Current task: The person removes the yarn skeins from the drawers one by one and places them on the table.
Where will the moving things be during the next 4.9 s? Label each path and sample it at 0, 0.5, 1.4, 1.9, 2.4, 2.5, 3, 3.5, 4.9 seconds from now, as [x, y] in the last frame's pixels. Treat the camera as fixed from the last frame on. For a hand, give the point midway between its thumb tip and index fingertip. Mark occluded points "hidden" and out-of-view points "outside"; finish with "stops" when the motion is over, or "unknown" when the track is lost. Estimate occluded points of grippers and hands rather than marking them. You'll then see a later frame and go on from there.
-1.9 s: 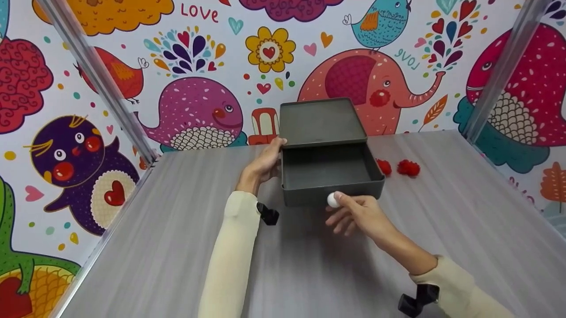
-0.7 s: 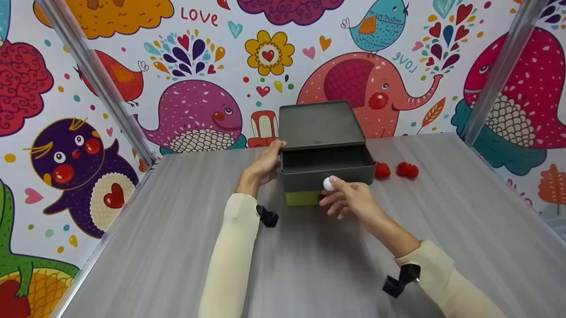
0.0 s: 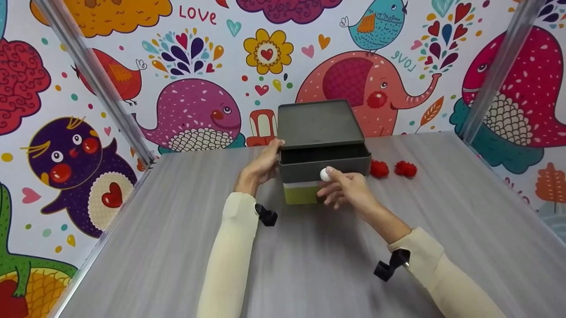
white drawer with green knob: [310, 185] [310, 185] [310, 185] [310, 185] [310, 185] [310, 185] [310, 185] [310, 185] [321, 178]
right hand: [323, 181] [322, 176] [320, 170] [319, 167] [319, 165] [320, 166] [327, 173] [326, 184] [321, 189]

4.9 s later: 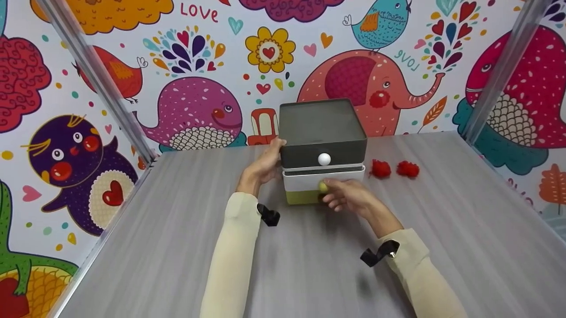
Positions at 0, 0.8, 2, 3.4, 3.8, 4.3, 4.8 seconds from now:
white drawer with green knob: [324, 179] [326, 185] [329, 195] [332, 205] stops
right hand: [323, 189] [327, 203] [330, 223] [334, 243] [336, 246] [333, 248] [339, 242]

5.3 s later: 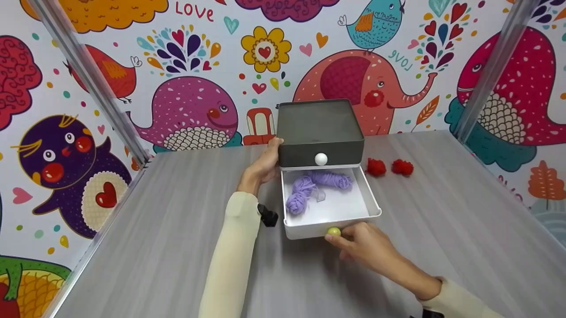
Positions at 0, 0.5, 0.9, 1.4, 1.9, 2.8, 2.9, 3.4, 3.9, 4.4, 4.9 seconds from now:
long purple yarn skein: [331, 180] [331, 180] [331, 180] [331, 180] [332, 185] [330, 185] [329, 184] [332, 178] [346, 168] [383, 153] [402, 148]
right hand: [332, 248] [329, 255] [339, 232] [333, 197] [327, 192] [331, 193] [331, 191] [335, 184] [351, 174] [387, 156] [404, 153]

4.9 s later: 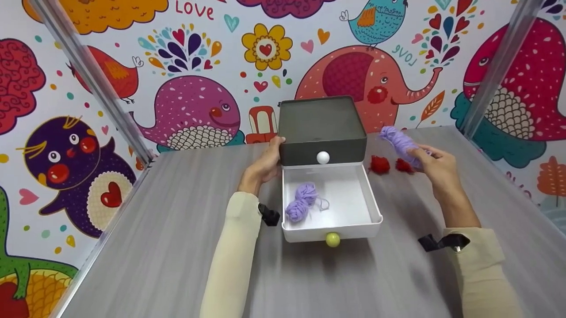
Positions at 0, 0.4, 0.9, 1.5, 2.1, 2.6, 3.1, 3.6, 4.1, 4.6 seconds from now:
long purple yarn skein: [403, 147] [391, 164] [388, 177] [387, 181] [389, 187] stops
right hand: [408, 150] [395, 167] [395, 180] [394, 183] [390, 170] [376, 165] [361, 174] [334, 192] [313, 202] [302, 195]

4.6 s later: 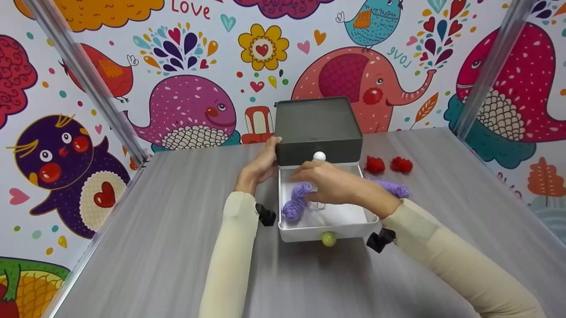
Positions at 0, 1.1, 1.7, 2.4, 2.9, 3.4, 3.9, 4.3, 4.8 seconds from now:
plump purple yarn skein with loose loop: [296, 202] [295, 209] [304, 197] [328, 177] [354, 162] [381, 159] [400, 160] [402, 162] [409, 165]
right hand: [298, 194] [303, 212] [311, 203] [330, 186] [356, 172] [382, 167] [398, 169] [403, 171] [411, 173]

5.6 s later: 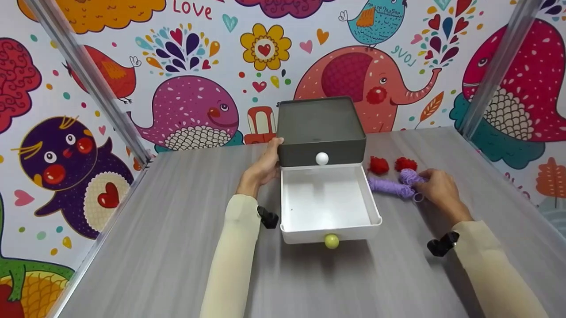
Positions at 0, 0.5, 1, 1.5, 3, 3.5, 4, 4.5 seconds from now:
white drawer with green knob: [329, 204] [329, 204] [329, 204] [329, 204] [329, 204] [329, 203] [329, 197] [326, 190]
right hand: [414, 184] [409, 177] [393, 178] [374, 191] [341, 252] [331, 253] [329, 238] [326, 224]

